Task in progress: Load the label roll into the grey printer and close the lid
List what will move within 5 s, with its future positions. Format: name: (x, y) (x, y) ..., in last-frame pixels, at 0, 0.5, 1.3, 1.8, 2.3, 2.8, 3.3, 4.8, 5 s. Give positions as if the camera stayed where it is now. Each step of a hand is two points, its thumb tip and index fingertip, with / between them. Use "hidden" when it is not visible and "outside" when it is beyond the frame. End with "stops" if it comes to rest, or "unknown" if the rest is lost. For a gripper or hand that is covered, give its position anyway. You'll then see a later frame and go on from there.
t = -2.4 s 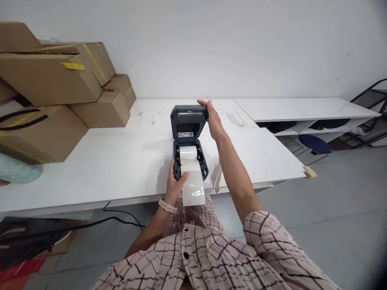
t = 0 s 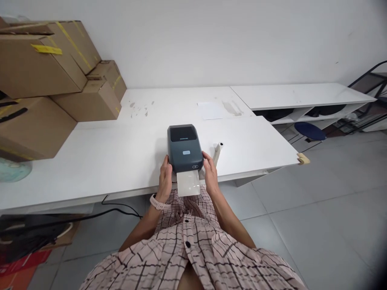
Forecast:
grey label printer: (184, 148) (185, 144) (184, 134) (183, 135) (183, 135) (182, 134) (183, 133) (182, 133) (184, 137)
wide white label roll: (183, 144) (183, 144) (182, 144) (210, 132) (207, 139) stops
narrow white paper roll: (220, 147) (220, 147) (220, 147) (220, 147) (220, 147) (191, 138) (183, 149) stops
right hand: (206, 158)/(203, 151) (204, 126)/(206, 113) (180, 152)/(173, 137) (211, 136)/(204, 116) (221, 147)/(216, 133) (193, 145)/(184, 136) (193, 162)/(180, 159) (190, 73)/(184, 71) (198, 95)/(187, 94)

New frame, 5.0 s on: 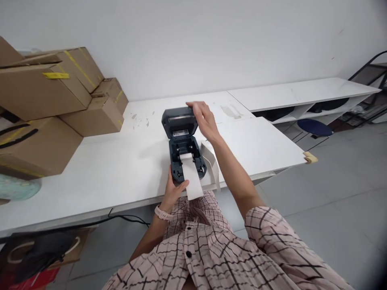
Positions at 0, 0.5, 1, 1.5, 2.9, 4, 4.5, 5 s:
grey label printer: (184, 146) (186, 155) (186, 156) (186, 156) (184, 142) stops
wide white label roll: (206, 147) (206, 147) (206, 147) (206, 147) (206, 147) (206, 147) (206, 144) (183, 149)
narrow white paper roll: (186, 157) hidden hidden hidden (186, 156) (224, 151) stops
left hand: (186, 178)/(172, 164) (183, 168)/(176, 160) (183, 183)/(178, 182) (194, 186)/(187, 195) (173, 157)/(168, 144) stops
right hand: (194, 106)/(184, 105) (198, 161)/(203, 153) (198, 161)/(202, 153) (191, 159)/(200, 143) (181, 155)/(180, 155) (225, 154)/(222, 149) (209, 150)/(204, 139) (183, 158)/(177, 146)

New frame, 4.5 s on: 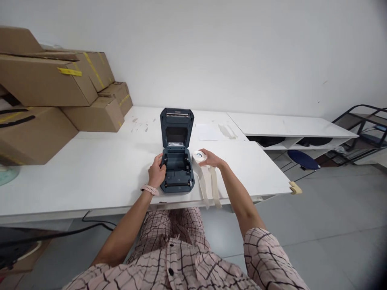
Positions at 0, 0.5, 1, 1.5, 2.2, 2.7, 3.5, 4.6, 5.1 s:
grey label printer: (177, 153) (177, 152) (176, 152) (176, 152) (176, 151) (176, 153) (178, 167) stops
wide white label roll: (198, 158) (176, 160) (175, 163) (176, 162) (176, 163) (176, 163) hidden hidden hidden
left hand: (164, 166)/(164, 154) (163, 166)/(163, 154) (164, 166)/(164, 155) (167, 168)/(163, 161) (170, 175)/(164, 164) (172, 180)/(164, 166) (169, 174)/(166, 166) (178, 210)/(172, 217) (174, 206)/(171, 213)
right hand: (201, 165)/(198, 153) (174, 168)/(170, 155) (174, 185)/(172, 174) (174, 191)/(173, 180) (173, 194)/(171, 182) (193, 105)/(187, 105) (187, 175)/(193, 165) (182, 170)/(195, 156) (186, 172)/(193, 159)

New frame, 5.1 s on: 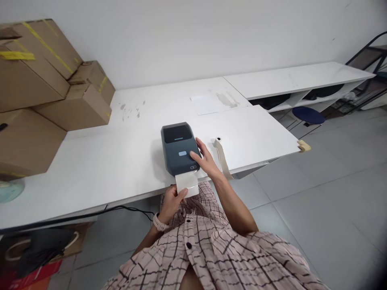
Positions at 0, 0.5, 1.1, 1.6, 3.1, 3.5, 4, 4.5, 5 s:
grey label printer: (181, 148) (180, 151) (180, 147) (177, 135) stops
wide white label roll: hidden hidden hidden (177, 145) (205, 134) stops
narrow white paper roll: (218, 142) (218, 142) (218, 142) (218, 142) (218, 142) (216, 132) (178, 150) stops
left hand: (185, 188)/(184, 194) (165, 170)/(164, 156) (162, 165)/(160, 150) (166, 150)/(163, 141) (168, 151)/(163, 140) (168, 150)/(163, 139) (169, 150)/(163, 139) (172, 148)/(167, 142) (178, 164)/(167, 152)
right hand: (191, 153)/(195, 138) (207, 158)/(203, 146) (213, 150)/(203, 140) (173, 134)/(171, 122) (222, 145)/(218, 134) (213, 141)/(203, 131) (180, 155)/(174, 153) (184, 169)/(177, 164) (189, 151)/(185, 139)

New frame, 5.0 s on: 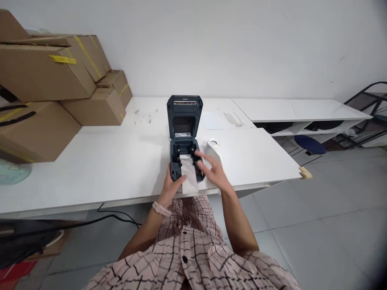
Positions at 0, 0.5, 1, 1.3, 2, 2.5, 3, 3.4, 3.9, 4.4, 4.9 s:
grey label printer: (185, 141) (187, 149) (187, 155) (188, 155) (186, 157) (188, 153) (186, 141) (185, 141) (185, 142) stops
narrow white paper roll: (186, 157) (186, 157) (186, 157) (186, 157) (186, 157) (186, 157) (186, 157) (186, 153) (228, 156) (232, 152) (230, 152)
left hand: (184, 169)/(173, 157) (182, 175)/(173, 162) (183, 165)/(176, 155) (180, 170)/(173, 162) (192, 186)/(183, 196) (162, 175)/(169, 181) (179, 155)/(172, 146) (174, 156)/(170, 142) (172, 155)/(171, 143) (173, 155)/(171, 145) (173, 156)/(168, 143)
right hand: (197, 158)/(194, 147) (212, 121)/(200, 115) (199, 163)/(201, 153) (199, 162)/(202, 152) (190, 158)/(199, 140) (212, 152)/(209, 141) (193, 121)/(201, 106) (186, 150)/(179, 149) (229, 164)/(218, 151) (230, 156)/(229, 145) (215, 149)/(209, 135)

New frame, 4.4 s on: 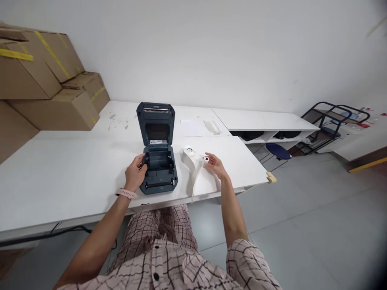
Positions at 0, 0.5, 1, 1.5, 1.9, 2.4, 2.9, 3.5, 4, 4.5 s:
grey label printer: (158, 151) (157, 153) (160, 151) (158, 148) (157, 148) (156, 148) (157, 152) (159, 166) stops
wide white label roll: (189, 154) (188, 152) (164, 148) (157, 162) (158, 159) (157, 161) (158, 162) hidden hidden hidden
left hand: (145, 165)/(144, 154) (145, 165)/(141, 152) (145, 165)/(142, 152) (144, 165)/(141, 151) (144, 165)/(143, 153) (151, 175)/(142, 164) (154, 187)/(141, 171) (151, 176)/(149, 166) (150, 178)/(147, 168) (161, 209)/(156, 219)
right hand: (204, 164)/(204, 154) (190, 158)/(185, 143) (160, 155)/(158, 137) (150, 170)/(147, 155) (152, 187)/(151, 176) (150, 196)/(148, 182) (174, 107)/(166, 106) (169, 172)/(175, 162) stops

